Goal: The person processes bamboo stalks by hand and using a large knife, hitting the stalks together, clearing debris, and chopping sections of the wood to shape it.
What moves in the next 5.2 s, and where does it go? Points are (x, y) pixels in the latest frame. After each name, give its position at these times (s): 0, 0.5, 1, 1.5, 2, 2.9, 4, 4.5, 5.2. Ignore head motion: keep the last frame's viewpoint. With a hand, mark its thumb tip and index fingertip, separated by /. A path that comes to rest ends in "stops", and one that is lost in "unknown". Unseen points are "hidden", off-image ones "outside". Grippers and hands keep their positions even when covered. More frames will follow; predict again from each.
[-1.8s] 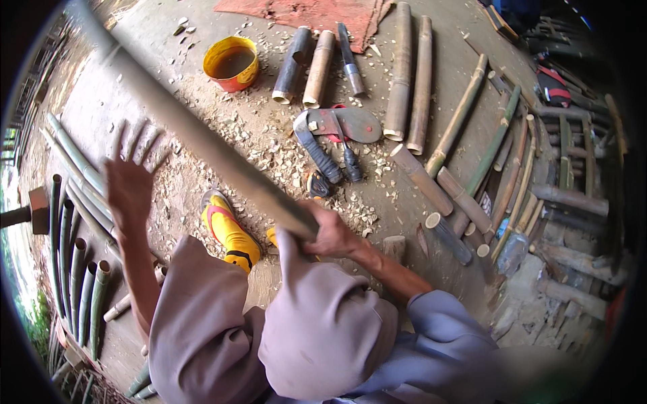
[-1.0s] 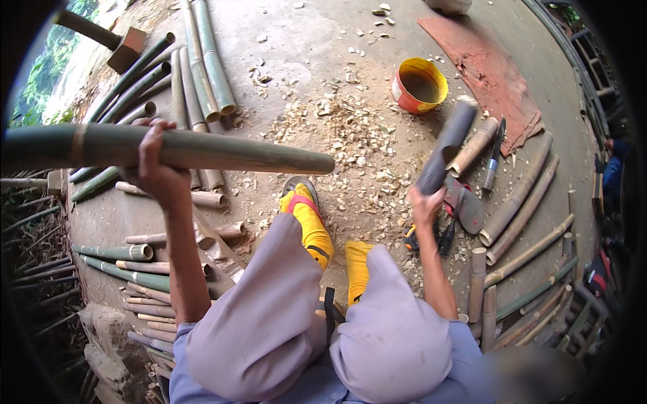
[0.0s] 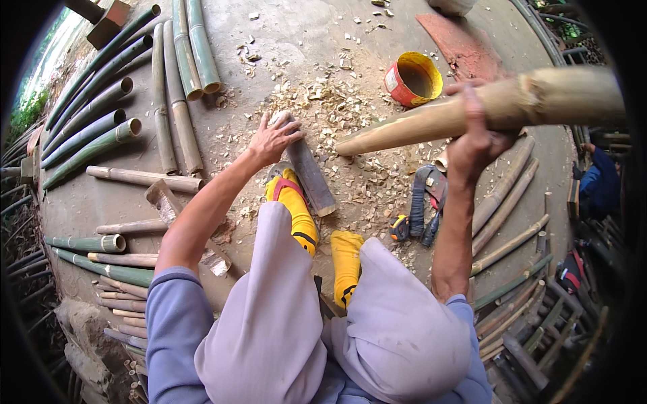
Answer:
long green bamboo pole: (485, 106) (511, 151) (516, 204) (496, 197) (496, 135) (521, 159) (220, 104) (119, 175) (137, 129)
short dark bamboo segment: (306, 167) (296, 150) (325, 163) (329, 165) (334, 168) (288, 212) hidden hidden hidden
short tan bamboo segment: (443, 160) (443, 160) (443, 160) (443, 160) hidden hidden (467, 139) (445, 120) (343, 157)
left hand: (277, 146)/(303, 133) (272, 174)/(261, 156) (326, 188)/(318, 186) (331, 194)/(321, 187) (317, 195)/(299, 176) (294, 204)/(291, 195) (57, 183)/(72, 140) (18, 223)/(27, 190) (103, 109)/(91, 90)
right hand: (469, 88)/(504, 75) (583, 149)/(571, 132) (595, 225)/(586, 165) (562, 234)/(544, 135) (548, 105)/(511, 48) (511, 129)/(514, 85) (435, 153)/(453, 145) (410, 135)/(424, 123) (349, 192)/(355, 179)

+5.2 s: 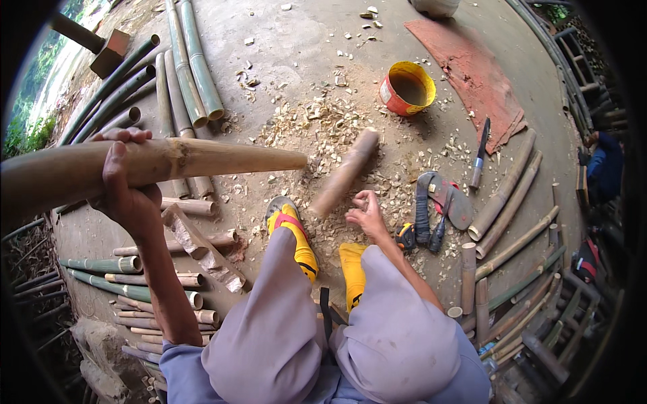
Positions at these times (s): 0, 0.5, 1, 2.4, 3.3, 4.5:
long green bamboo pole: (152, 162) (404, 94) (466, 114) (400, 149) (410, 150) (424, 150)
short tan bamboo segment: (345, 173) (339, 181) (333, 179) (343, 184) (313, 188) (321, 183)
left hand: (120, 146)/(106, 127) (308, 110)/(294, 79) (336, 210)/(333, 209) (350, 221)/(332, 228) (316, 227)/(312, 225) (315, 218)/(311, 215)
right hand: (354, 206)/(358, 193) (357, 115)/(387, 82) (414, 120)/(429, 108) (352, 149)/(370, 143) (362, 149)/(393, 123) (372, 150)/(398, 129)

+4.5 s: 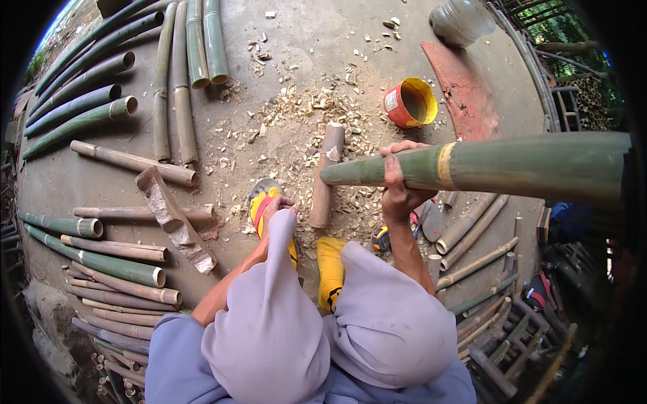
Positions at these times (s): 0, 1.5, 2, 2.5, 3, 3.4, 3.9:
long green bamboo pole: (447, 167) (368, 140) stops
short tan bamboo segment: (327, 175) (202, 162) (203, 162) (204, 161) (205, 162) (198, 169) (201, 169)
large knife: hidden (459, 171) (458, 174) (451, 208) (453, 94) (446, 99) (446, 100)
left hand: (293, 208)/(288, 204) (222, 197)/(200, 184) (220, 196)/(202, 184) (217, 198)/(198, 185) (219, 199)/(199, 185) (214, 205)/(196, 193) (220, 201)/(199, 191)
right hand: (391, 154)/(418, 141) (340, 151)/(341, 157) (440, 194)/(457, 190) (433, 243)/(452, 231) (441, 113)/(452, 106) (445, 118)/(448, 116) (445, 121)/(446, 122)

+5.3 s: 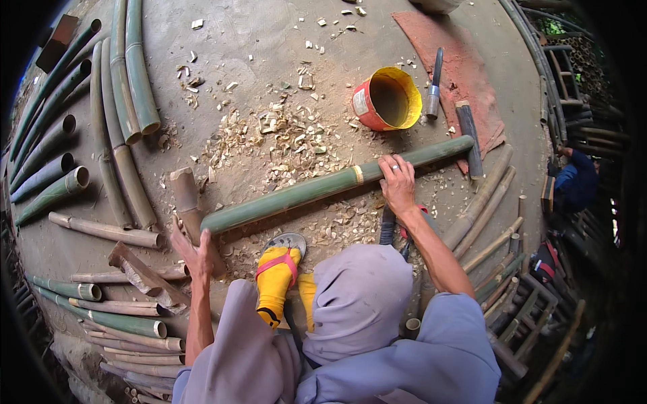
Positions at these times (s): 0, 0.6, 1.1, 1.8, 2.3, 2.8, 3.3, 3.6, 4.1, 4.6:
long green bamboo pole: (358, 175) (353, 170) (354, 162) (447, 244) (454, 306) (464, 327) (468, 319) stops
short dark bamboo segment: (469, 139) (473, 131) (491, 167) (540, 273) (512, 308) (516, 298) (513, 299) (513, 299) hidden hidden
short tan bamboo segment: (196, 220) (196, 225) (178, 230) (303, 259) (456, 351) (447, 372) stops
short dark bamboo segment: (414, 339) (414, 339) (414, 339) (414, 339) (414, 339) (414, 339) (409, 329) (418, 329) (457, 342) (451, 350)
long dark brown bamboo pole: hidden hidden hidden hidden hidden (434, 331) (434, 331) (443, 329) (485, 325) (493, 321)
left hand: (204, 229)/(173, 217) (193, 194)/(166, 182) (182, 217)/(174, 208) (299, 222)/(285, 191) (391, 290)/(391, 268) (328, 275)/(329, 260) (317, 277)/(320, 263) (308, 274)/(311, 261) (318, 272)/(320, 261) (321, 264)/(324, 251)
right hand: (385, 180)/(382, 161) (381, 171)/(376, 157) (320, 236)/(332, 214) (410, 241)/(409, 230) (446, 299)/(444, 301) (444, 334)/(454, 332) (401, 327)/(415, 318) (410, 329)/(427, 324) (476, 351)/(478, 351) (445, 349)/(459, 348)

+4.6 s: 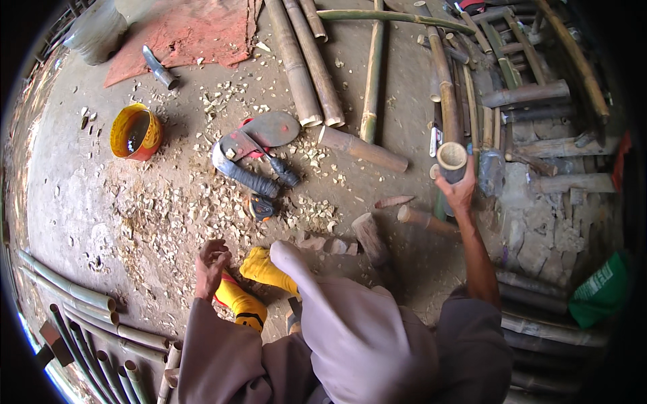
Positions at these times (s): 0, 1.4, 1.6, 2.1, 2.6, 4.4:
short dark bamboo segment: (452, 164) (404, 244) (404, 244) (404, 244) (404, 244) (198, 220)
long dark brown bamboo pole: (446, 89) (420, 91) (420, 91) (420, 91) (420, 91) (108, 293)
short dark bamboo segment: (445, 50) (425, 39) (425, 39) (425, 39) (425, 39) hidden
short tan bamboo segment: (312, 17) (312, 17) (317, 15) (331, 18) (485, 144) hidden
long green bamboo pole: (394, 17) (394, 17) outside (350, 1) hidden hidden
left hand: (227, 254)/(224, 243) (160, 296)/(156, 288) (169, 339)/(163, 335) (173, 329)/(168, 325) (171, 301)/(166, 295) (62, 341)/(61, 318)
right hand: (438, 173)/(453, 154) (337, 54)/(352, 51) (324, 34)/(349, 32) (346, 34)/(356, 36) (517, 175)/(518, 177) (159, 228)/(156, 197)

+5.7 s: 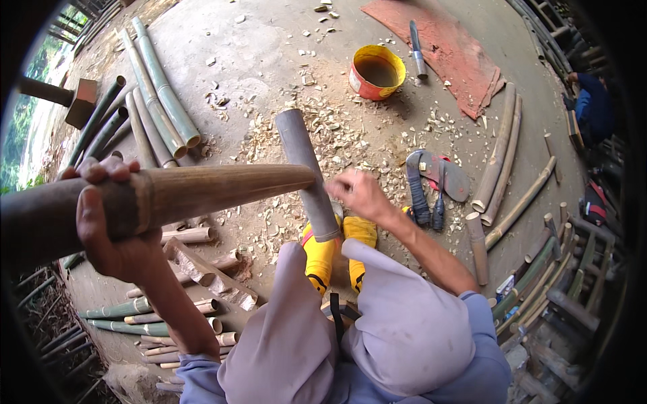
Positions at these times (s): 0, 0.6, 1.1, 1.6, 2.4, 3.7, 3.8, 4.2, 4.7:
short dark bamboo segment: (307, 176) (337, 144) (363, 158) (321, 132) (230, 123) stops
long dark brown bamboo pole: (152, 199) (168, 233) (160, 234) (146, 218) (163, 117) (169, 222) (164, 216) (153, 204) (156, 217)
short dark bamboo segment: hidden hidden hidden hidden hidden (312, 189) (305, 209) (285, 161) (294, 171)
left hand: (87, 208)/(76, 166) (107, 220)/(78, 142) (86, 232)/(48, 140) (93, 202)/(69, 136) (161, 174)/(138, 146) (197, 231)/(152, 147) (188, 198)/(154, 136) (155, 199)/(124, 147) (140, 212)/(110, 145)
right hand: (324, 182)/(335, 182) (291, 241)/(309, 240) (308, 120)/(320, 133) (304, 191)/(323, 202) (408, 116)/(423, 99) (284, 138)/(302, 147) (282, 138)/(298, 150) (291, 220)/(310, 221) (281, 255)/(302, 252)

